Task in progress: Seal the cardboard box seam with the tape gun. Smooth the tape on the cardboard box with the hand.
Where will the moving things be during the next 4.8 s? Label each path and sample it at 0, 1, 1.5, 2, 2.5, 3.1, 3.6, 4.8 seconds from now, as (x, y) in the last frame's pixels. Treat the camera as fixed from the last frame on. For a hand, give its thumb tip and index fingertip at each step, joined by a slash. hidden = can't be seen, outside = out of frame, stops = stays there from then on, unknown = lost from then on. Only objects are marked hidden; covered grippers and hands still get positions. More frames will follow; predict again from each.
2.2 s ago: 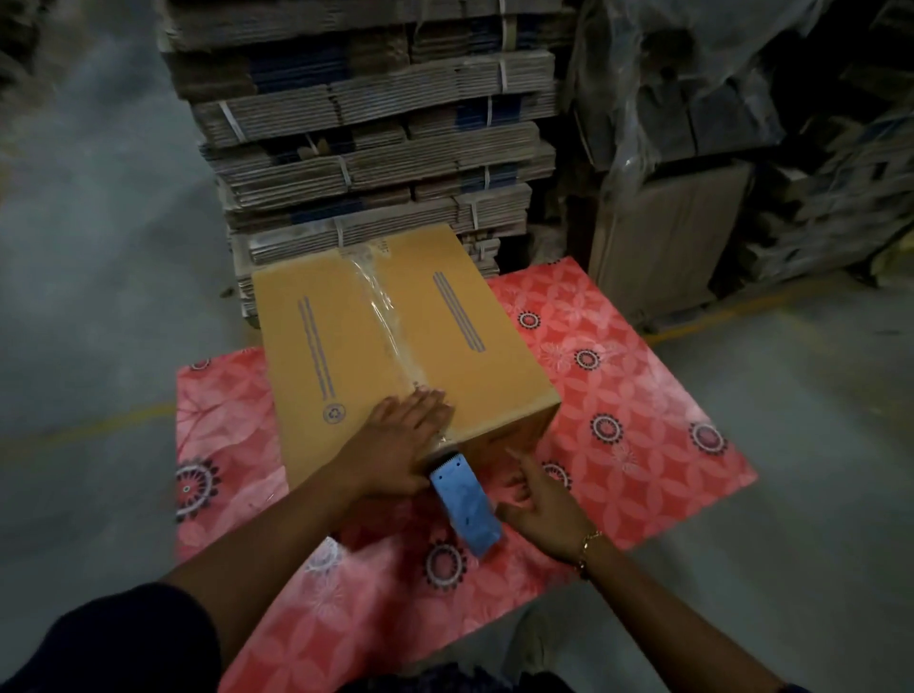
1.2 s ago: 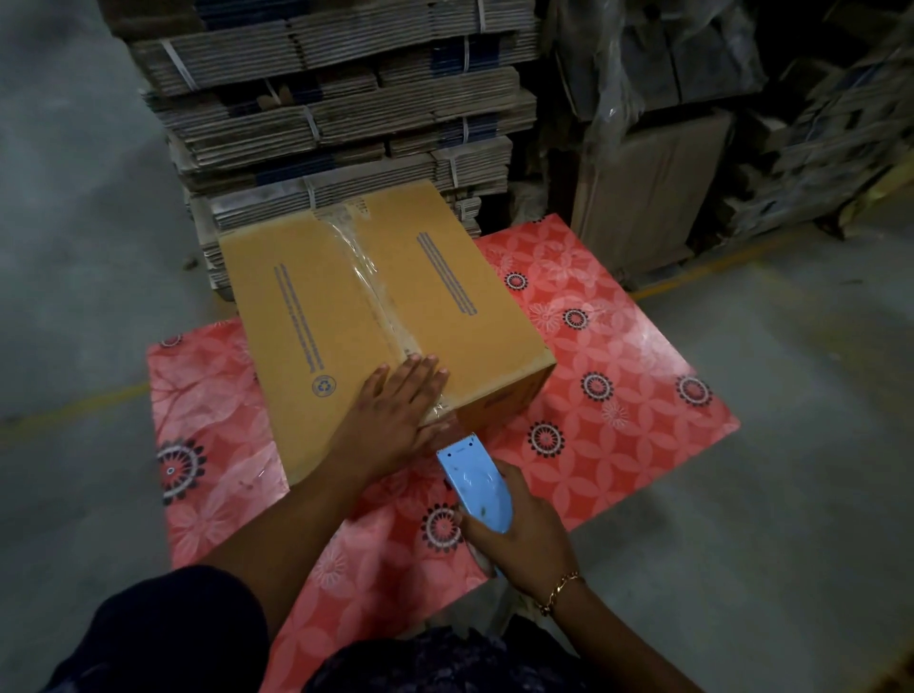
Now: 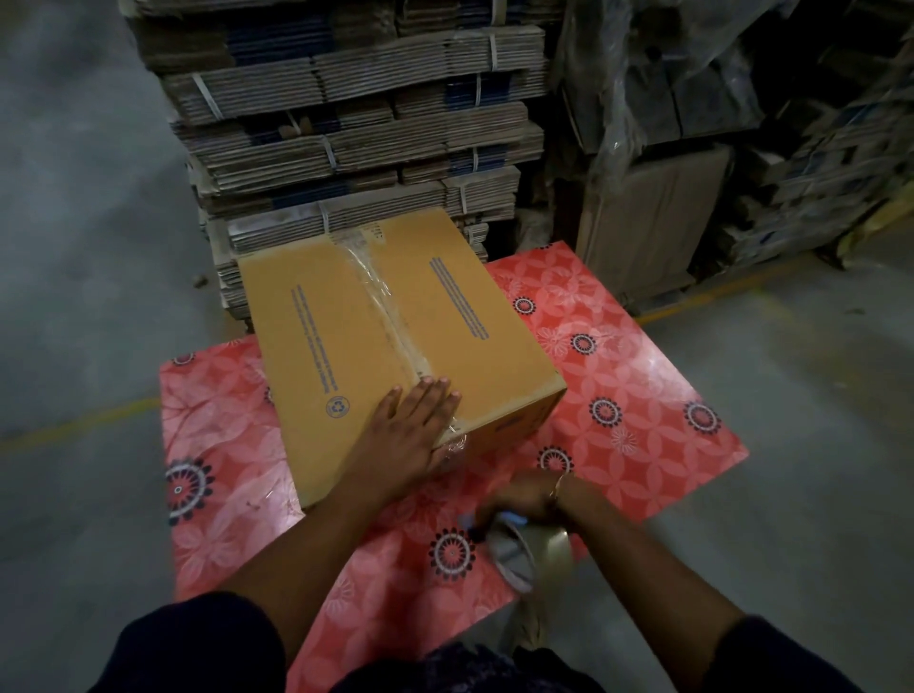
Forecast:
blue tape gun with clear tape roll: (517, 546) (489, 541) stops
left hand: (448, 444)/(448, 395) (453, 440)/(450, 394) (451, 444)/(449, 394) (448, 448)/(449, 402) (435, 455)/(454, 444) (440, 478)/(446, 447) (442, 446)/(419, 403) (428, 472)/(408, 402)
right hand: (474, 525)/(485, 531) (479, 464)/(472, 466) (468, 460)/(467, 455) (472, 461)/(469, 460) (468, 458)/(463, 456) (462, 450)/(461, 456) (462, 439)/(458, 386) (480, 446)/(446, 397)

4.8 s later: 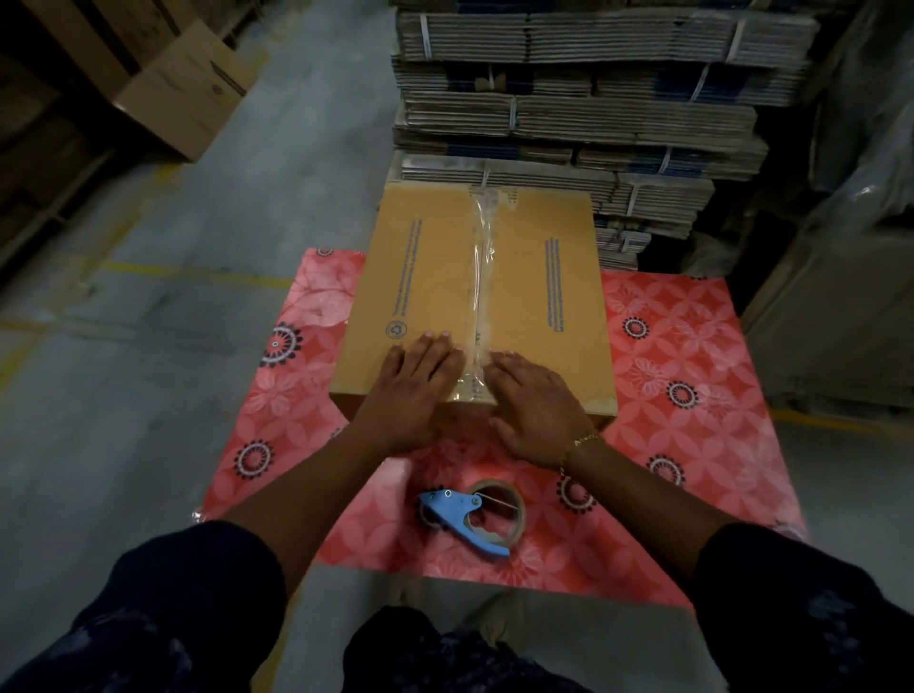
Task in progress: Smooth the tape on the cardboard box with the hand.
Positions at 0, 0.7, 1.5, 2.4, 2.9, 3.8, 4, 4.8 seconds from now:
brown cardboard box: (480, 303) (480, 303) (480, 303) (391, 303) (381, 310) stops
blue tape gun with clear tape roll: (476, 517) (476, 517) (476, 517) (476, 517) (477, 519) (507, 316) (495, 227) (555, 220)
left hand: (442, 422)/(454, 353) (472, 410)/(481, 368) (452, 422)/(468, 358) (263, 359)/(269, 365) (353, 378)/(356, 343) (482, 284)/(535, 338) (473, 212)/(547, 233) (539, 207)/(605, 227)
right hand: (494, 422)/(486, 364) (499, 428)/(501, 387) (491, 414)/(482, 358) (474, 366)/(489, 365) (511, 498)/(545, 521) (526, 265)/(529, 230) (621, 265)/(628, 217) (616, 288)/(609, 274)

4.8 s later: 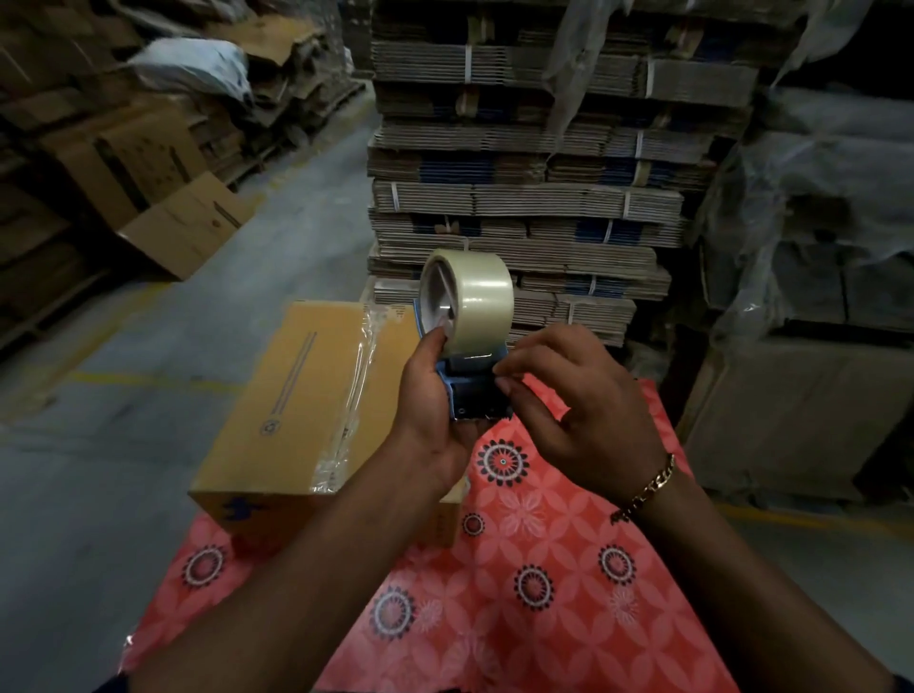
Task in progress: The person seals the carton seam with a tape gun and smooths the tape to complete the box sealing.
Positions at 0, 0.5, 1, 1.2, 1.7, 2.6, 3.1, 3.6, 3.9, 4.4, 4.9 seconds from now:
blue tape gun with clear tape roll: (468, 332) (476, 335) (466, 348) (456, 361) (433, 433) (421, 449) stops
left hand: (456, 322)/(502, 336) (463, 324)/(509, 339) (448, 336)/(491, 350) (441, 348)/(477, 362) (422, 427)/(433, 437) (400, 533)/(412, 510) (410, 520)/(409, 520) (411, 517)/(411, 519) (408, 526)/(402, 485) (410, 511)/(410, 516) (414, 507)/(409, 512)
right hand: (508, 377)/(504, 368) (507, 383)/(501, 364) (501, 418)/(486, 409) (493, 445)/(478, 434) (453, 521)/(448, 516) (440, 538)/(428, 523) (458, 523)/(450, 497) (442, 513)/(437, 508) (447, 515)/(442, 516) (446, 513)/(445, 514) (449, 502)/(448, 492)

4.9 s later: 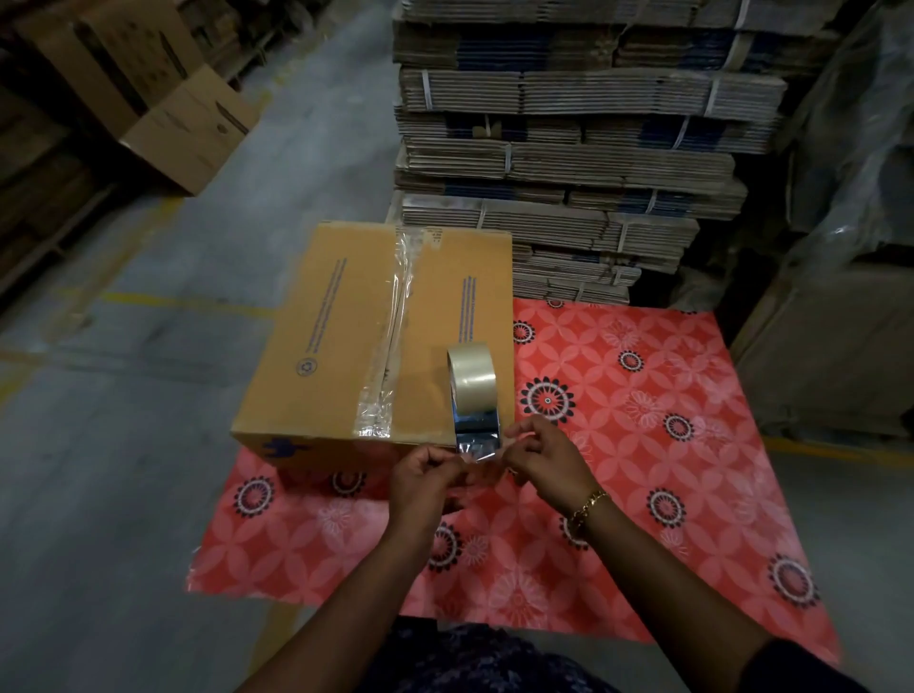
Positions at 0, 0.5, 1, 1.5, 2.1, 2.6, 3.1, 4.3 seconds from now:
blue tape gun with clear tape roll: (474, 396) (474, 396) (474, 396) (474, 396) (474, 396) (474, 395) (629, 419) (687, 419)
left hand: (468, 457)/(464, 464) (470, 454)/(461, 462) (479, 429)/(492, 466) (468, 445)/(478, 473) (469, 463)/(449, 508) (421, 397)/(423, 399) (522, 406)/(507, 380) (518, 410)/(507, 377)
right hand: (505, 453)/(504, 443) (480, 439)/(479, 470) (485, 439)/(486, 466) (495, 447)/(483, 470) (510, 465)/(521, 477) (455, 408)/(485, 392) (625, 421)/(631, 419) (680, 426)/(679, 448)

